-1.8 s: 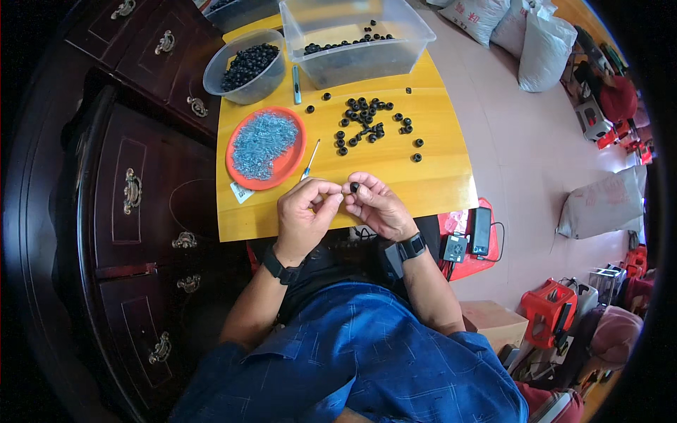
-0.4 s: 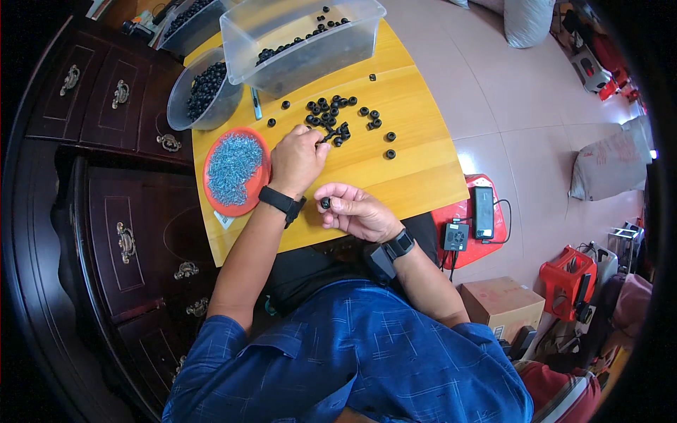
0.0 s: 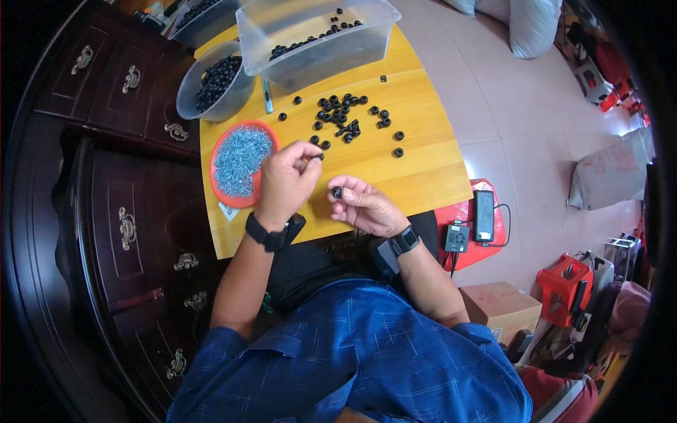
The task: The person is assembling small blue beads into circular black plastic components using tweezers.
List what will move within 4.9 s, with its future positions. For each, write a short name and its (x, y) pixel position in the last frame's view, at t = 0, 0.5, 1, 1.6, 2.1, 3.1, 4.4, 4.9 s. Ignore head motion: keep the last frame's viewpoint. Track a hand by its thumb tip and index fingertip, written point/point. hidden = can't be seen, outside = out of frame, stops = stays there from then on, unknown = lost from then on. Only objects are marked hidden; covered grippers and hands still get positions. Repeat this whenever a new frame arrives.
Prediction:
black plastic ring: (336, 192) (333, 190) (331, 196) (329, 205) (322, 210) (327, 211) hidden hidden
small black plastic plug: (319, 157) (320, 202) (325, 200) hidden hidden hidden hidden hidden
left hand: (315, 160)/(316, 154) (322, 207)/(319, 199) (328, 206)/(325, 198) (326, 216)/(325, 199) (324, 223)/(325, 204) (329, 218)/(326, 204) (255, 175)/(255, 172) (263, 168)/(266, 167)
right hand: (348, 190)/(332, 184) (345, 189)/(332, 181) (341, 193)/(331, 188) (339, 199)/(331, 194) (331, 204)/(337, 203) (340, 198)/(337, 199) (338, 186)/(332, 185) (342, 186)/(335, 186)

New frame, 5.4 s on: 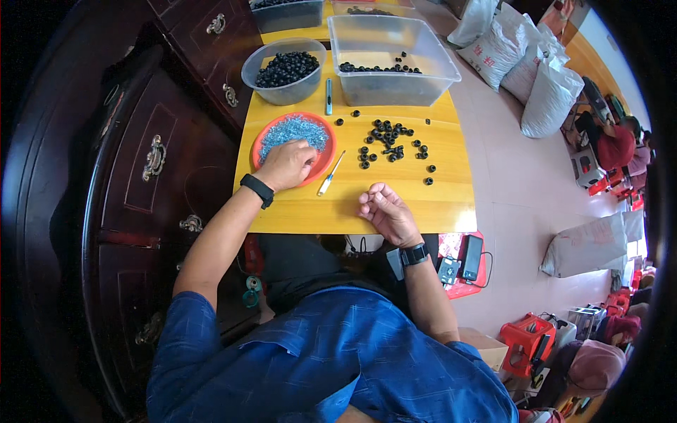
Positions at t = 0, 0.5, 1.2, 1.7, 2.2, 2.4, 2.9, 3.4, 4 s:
black plastic ring: (372, 157) (372, 156) (379, 196) (377, 200) (390, 190) (396, 187) (406, 189) (409, 190) (379, 193)
small black plastic plug: hidden hidden hidden hidden hidden hidden hidden (375, 153) (366, 191)
tiny bluish metal spring: hidden hidden (355, 208) (370, 199) hidden hidden hidden hidden hidden
left hand: (309, 163)/(311, 160) (310, 184)/(305, 182) (354, 212)/(351, 211) (369, 200)/(369, 196) (380, 199)/(392, 182) (387, 194)/(397, 181) (379, 157)/(379, 149) (377, 156)/(375, 154) (363, 194)/(365, 187)
right hand: (379, 193)/(373, 192) (374, 159)/(377, 155) (383, 200)/(378, 190) (382, 199)/(372, 193) (391, 190)/(381, 187) (398, 187)/(386, 185) (409, 188)/(399, 186) (412, 193)/(403, 183) (386, 196)/(377, 187)

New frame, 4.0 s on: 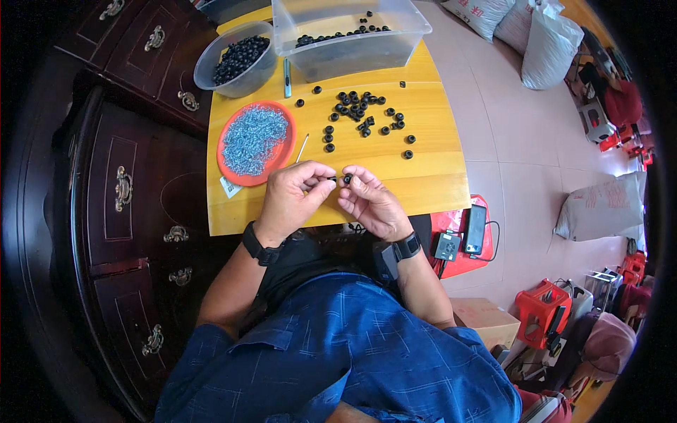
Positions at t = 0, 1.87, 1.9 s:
black plastic ring: (347, 179) (346, 200) (346, 200)
left hand: (329, 183)/(330, 174) (340, 215)/(346, 196) (340, 216)/(346, 196)
right hand: (358, 180)/(348, 170) (351, 199)/(355, 196) (351, 199)/(355, 196)

